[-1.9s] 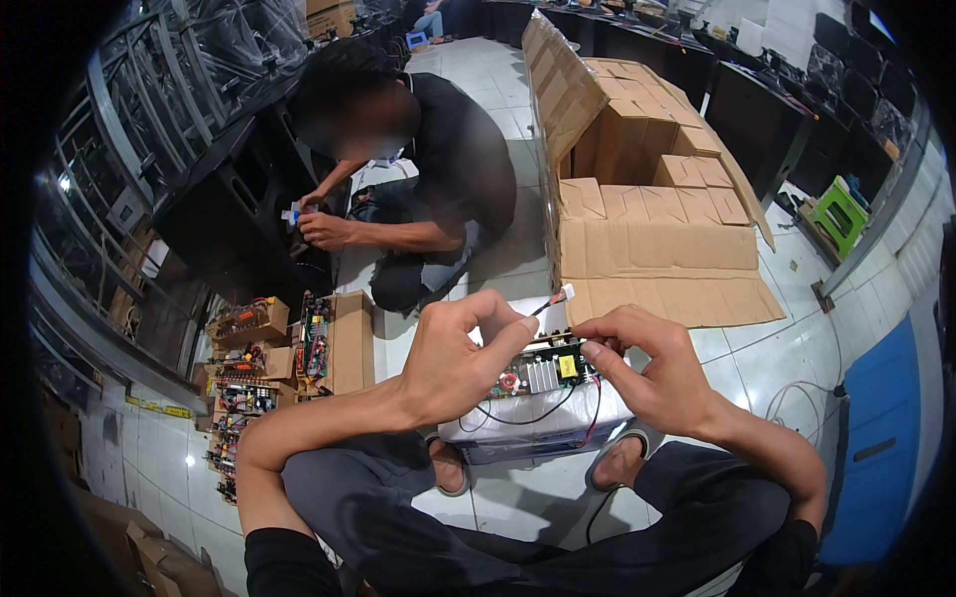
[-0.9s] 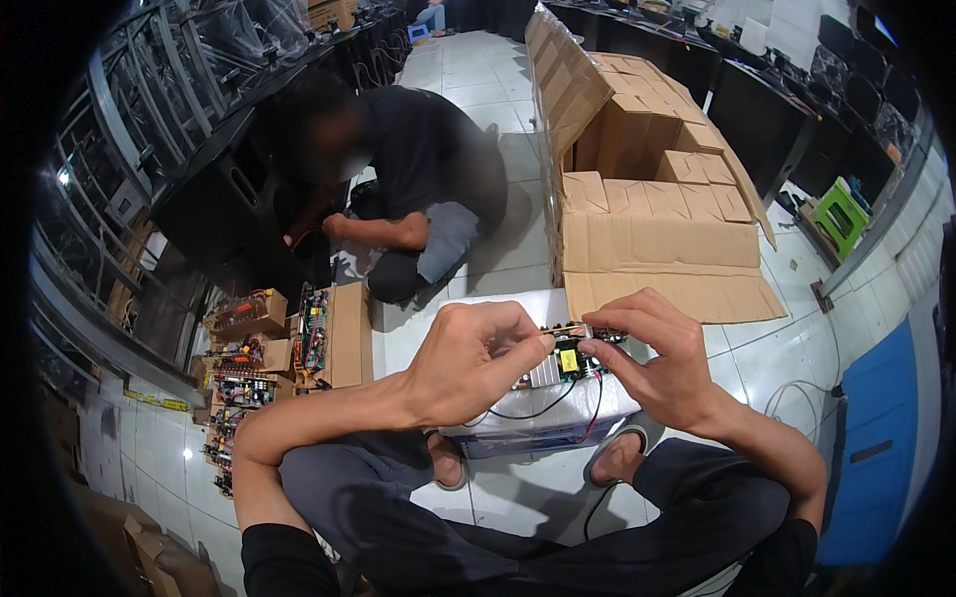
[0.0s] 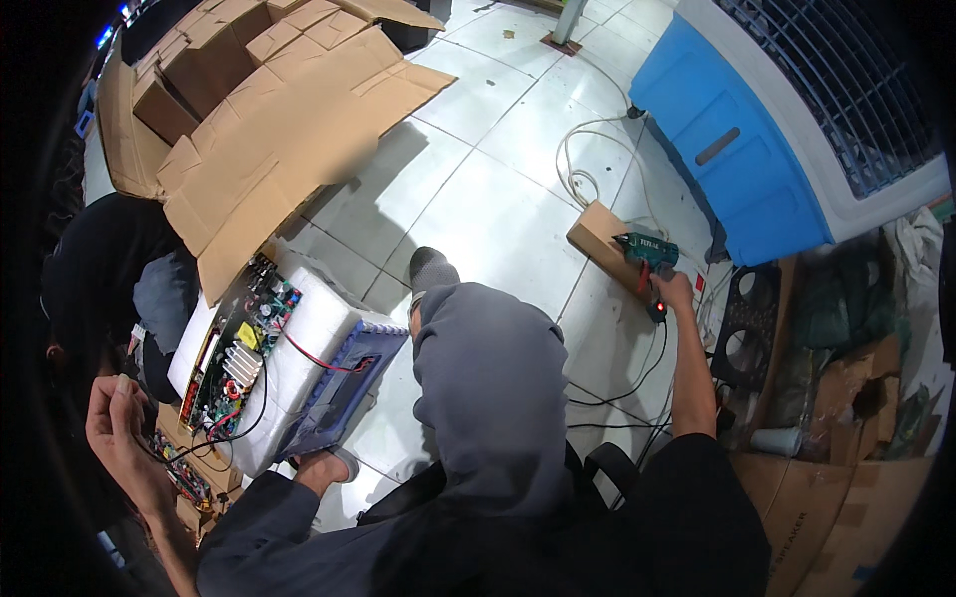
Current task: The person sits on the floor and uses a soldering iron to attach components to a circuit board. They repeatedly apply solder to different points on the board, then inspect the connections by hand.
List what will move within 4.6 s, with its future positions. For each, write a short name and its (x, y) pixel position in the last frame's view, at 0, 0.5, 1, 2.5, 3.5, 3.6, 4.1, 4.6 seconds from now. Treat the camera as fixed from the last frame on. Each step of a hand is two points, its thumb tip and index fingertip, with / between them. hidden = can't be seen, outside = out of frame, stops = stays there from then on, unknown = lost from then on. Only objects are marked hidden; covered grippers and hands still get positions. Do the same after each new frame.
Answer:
teal hot glue gun: (651, 252) (652, 252) (673, 255) (829, 341) (412, 350) (409, 352) (397, 347) (395, 352)
black cable with white connector: hidden hidden (135, 344) (179, 349) (193, 359) stops
left hand: (119, 380)/(131, 399) (125, 371)/(134, 391) (121, 374)/(130, 395) (171, 390)/(180, 391) (196, 396)/(204, 405) stops
right hand: (649, 275)/(665, 272) (647, 287)/(664, 271) (664, 288)/(680, 289) (780, 396)/(756, 296) (412, 447)/(398, 392) (410, 447)/(396, 393) (400, 444)/(384, 386) (396, 442)/(385, 376)

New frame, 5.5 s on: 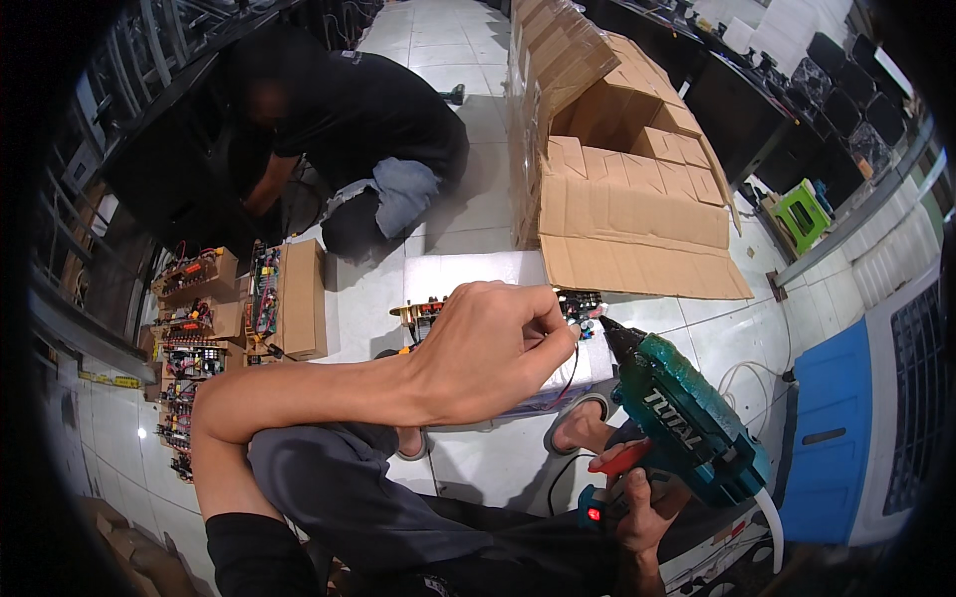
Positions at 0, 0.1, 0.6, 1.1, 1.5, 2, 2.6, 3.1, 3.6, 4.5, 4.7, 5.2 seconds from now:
teal hot glue gun: (681, 421) (683, 420) (683, 417) (684, 421) (678, 425) (678, 426) (679, 420) (697, 394) (863, 442) (732, 476) (729, 467) hidden
black cable with white connector: (592, 315) (592, 315) (592, 318) (593, 314) (586, 321) (591, 319) (589, 315) (592, 347) (511, 272) (511, 247) (529, 253) (583, 272)
left hand: (566, 336)/(546, 339) (565, 336)/(546, 339) (566, 338)/(547, 338) (568, 336)/(547, 337) (565, 335)/(544, 337) (566, 339)/(544, 339) (559, 329)/(541, 334) (555, 360)/(543, 357) (479, 280)/(461, 297) (486, 251)/(467, 268) (505, 272)/(490, 284) (556, 288)/(539, 290)
right hand: (634, 468)/(641, 435) (635, 467)/(639, 436) (636, 468)/(643, 435) (635, 471)/(642, 436) (633, 474)/(640, 436) (619, 479)/(641, 429) (624, 474)/(634, 437) (670, 457)/(649, 425) (837, 478)/(821, 461) (724, 486)/(718, 496) (721, 484)/(720, 498) (768, 374)/(773, 369)

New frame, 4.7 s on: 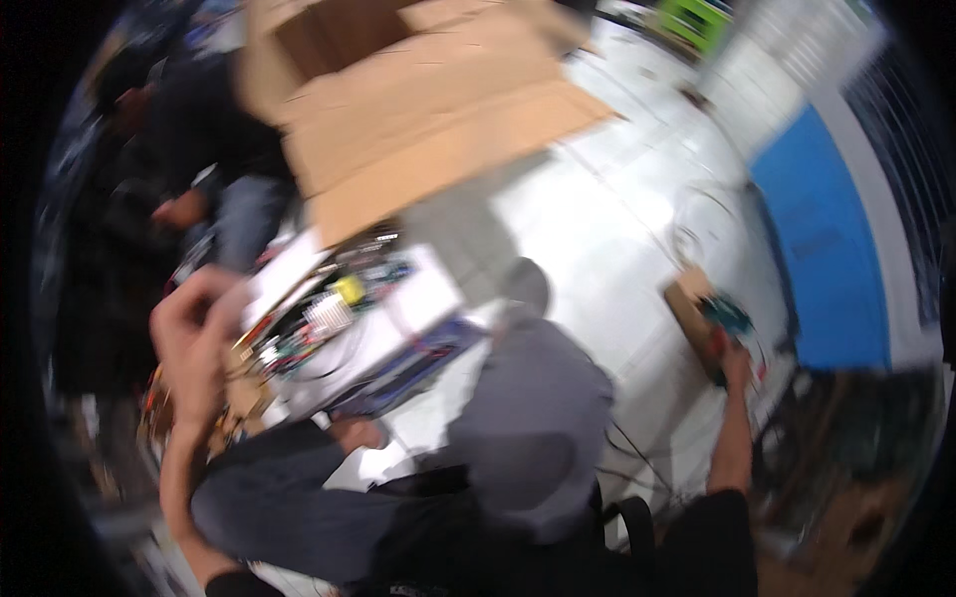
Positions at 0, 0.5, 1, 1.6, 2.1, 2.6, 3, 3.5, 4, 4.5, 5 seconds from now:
black cable with white connector: (261, 245) (275, 247) (321, 225) (239, 268) (250, 265) (252, 267) (254, 268) (253, 271) (259, 269) stops
left hand: (241, 285)/(243, 300) (254, 286)/(265, 286) (250, 295)/(258, 294) (237, 296)/(249, 296) (247, 294)/(259, 293) (251, 298)/(260, 297) (253, 300)/(262, 299) (248, 302)/(258, 301) (254, 301)/(262, 299) stops
right hand: (723, 337)/(731, 351) (711, 207)/(719, 198) (368, 214)/(364, 207) (373, 218)/(381, 222) (380, 207)/(390, 212) unknown

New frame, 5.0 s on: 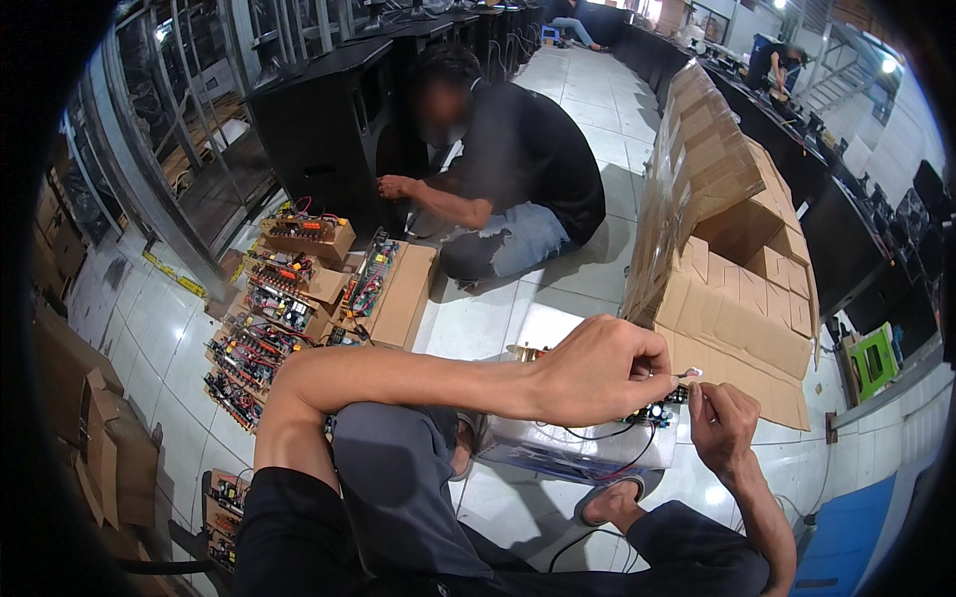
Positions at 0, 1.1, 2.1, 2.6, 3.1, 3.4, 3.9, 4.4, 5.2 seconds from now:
left hand: (666, 387)/(653, 381) (665, 385)/(650, 381) (643, 375)/(634, 374) (643, 378)/(639, 378) stops

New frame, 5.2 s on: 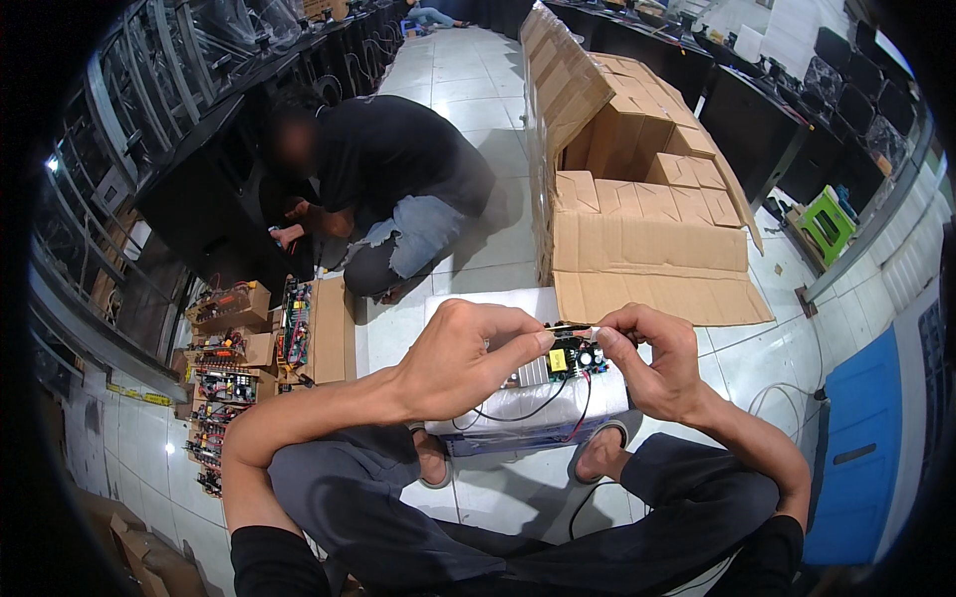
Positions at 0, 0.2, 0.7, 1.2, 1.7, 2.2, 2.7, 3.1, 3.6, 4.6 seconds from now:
black cable with white connector: (580, 333) (578, 328) (577, 321) (583, 330) (590, 337) (575, 319) (564, 303) (561, 299) (547, 297) (566, 318)
right hand: (601, 337)/(599, 331) (604, 336)/(601, 330) (612, 340)/(611, 320) (612, 346)/(608, 330) (617, 340)/(619, 330) (677, 352)/(682, 346) (650, 349)/(646, 337) (707, 316)/(711, 328) (718, 358)/(722, 360) (641, 339)/(644, 327)

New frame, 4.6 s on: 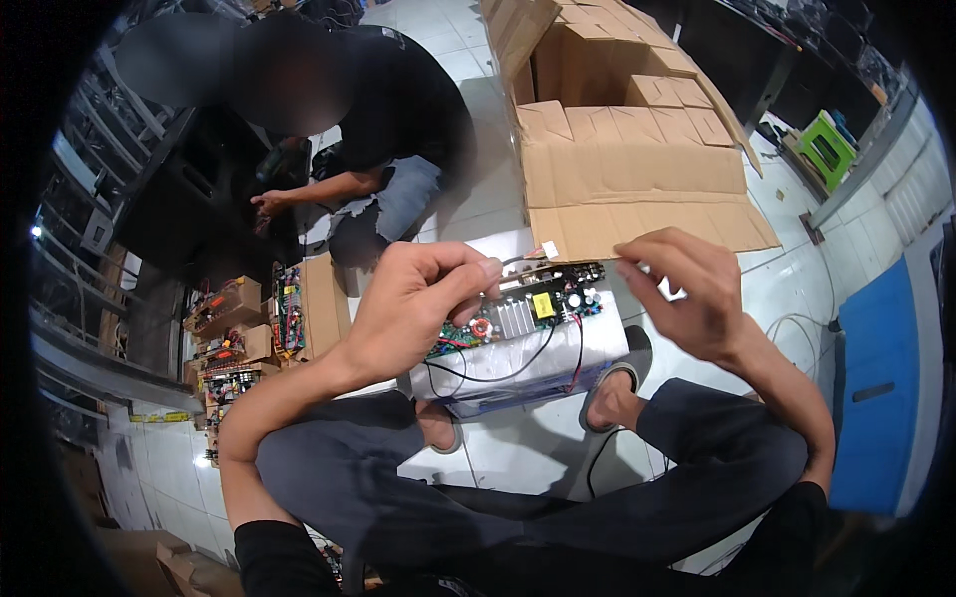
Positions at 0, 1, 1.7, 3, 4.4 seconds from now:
black cable with white connector: (533, 254) (544, 262) (552, 266) (560, 282) (539, 259)
left hand: (493, 270)/(492, 301) (503, 277)/(503, 309) (512, 285)/(508, 309) (528, 286)/(518, 322) (496, 269)/(498, 303)
right hand: (628, 269)/(628, 255) (591, 278)/(577, 261) (592, 277)/(587, 266) (609, 296)/(606, 300) (689, 208)/(693, 191)

